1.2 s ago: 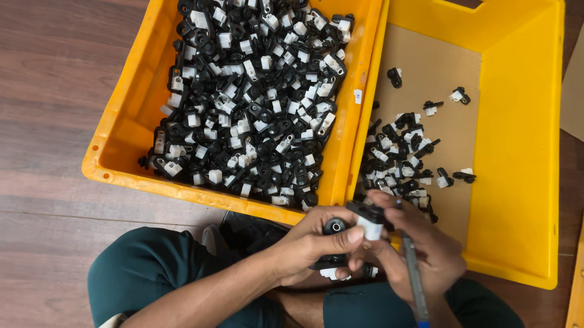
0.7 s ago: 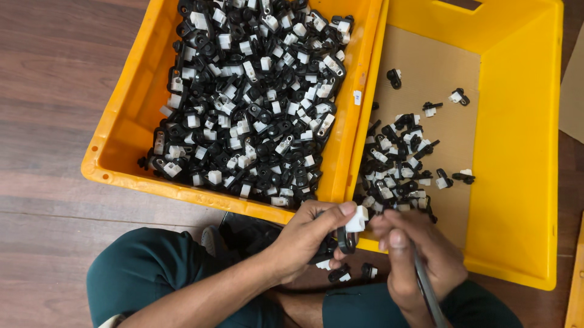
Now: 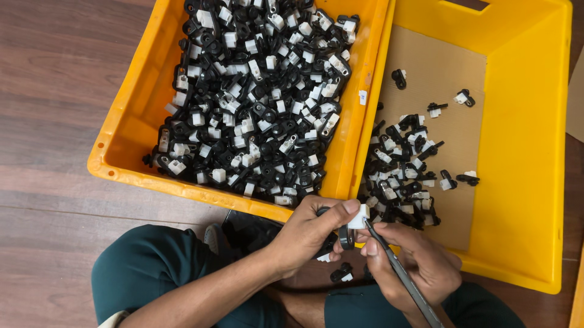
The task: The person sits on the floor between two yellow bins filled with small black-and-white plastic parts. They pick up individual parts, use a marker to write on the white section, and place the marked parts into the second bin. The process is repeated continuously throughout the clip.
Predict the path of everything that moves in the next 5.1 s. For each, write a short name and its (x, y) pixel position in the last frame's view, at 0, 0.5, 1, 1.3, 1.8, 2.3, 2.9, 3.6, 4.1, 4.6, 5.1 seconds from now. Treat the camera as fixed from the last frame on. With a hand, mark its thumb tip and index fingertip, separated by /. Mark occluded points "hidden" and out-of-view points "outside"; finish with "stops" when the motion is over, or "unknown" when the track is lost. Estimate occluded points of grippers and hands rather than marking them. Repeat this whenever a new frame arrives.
marker pen with blue end: (403, 275) (432, 271) (376, 282) (417, 275) (441, 285) (398, 274) (400, 277) (429, 274) (392, 274) (414, 270) (438, 264)
black-and-white plastic part: (353, 223) (382, 213) (426, 157) (426, 157) (426, 157) (426, 157) (426, 157) (426, 157) (426, 157) (426, 157) hidden
black-and-white plastic part: hidden (329, 228) (332, 225) (357, 225) (352, 207) (350, 204) (351, 207) (375, 230) (343, 220) (347, 224) (419, 174)
black-and-white plastic part: (324, 251) (320, 258) (324, 252) (325, 249) (329, 249) (328, 245) (328, 247) (328, 253) (322, 246) (324, 249) (326, 239)
left hand: (352, 201)/(361, 233) (328, 181)/(349, 227) (318, 181)/(347, 205) (349, 206)/(358, 212) (357, 224)/(366, 223) (353, 219)/(364, 218) (356, 221)/(365, 223) (353, 216)/(369, 233) (343, 193)/(350, 231) (347, 199)/(353, 234) (313, 175)/(351, 198)
right hand: (374, 234)/(382, 217) (385, 215)/(406, 194) (330, 241)/(341, 225) (373, 225)/(379, 215) (398, 226)/(402, 209) (367, 233)/(380, 221) (365, 237)/(376, 226) (369, 245)/(382, 209) (369, 238)/(384, 219) (381, 233)/(393, 215) (388, 215)/(410, 192)

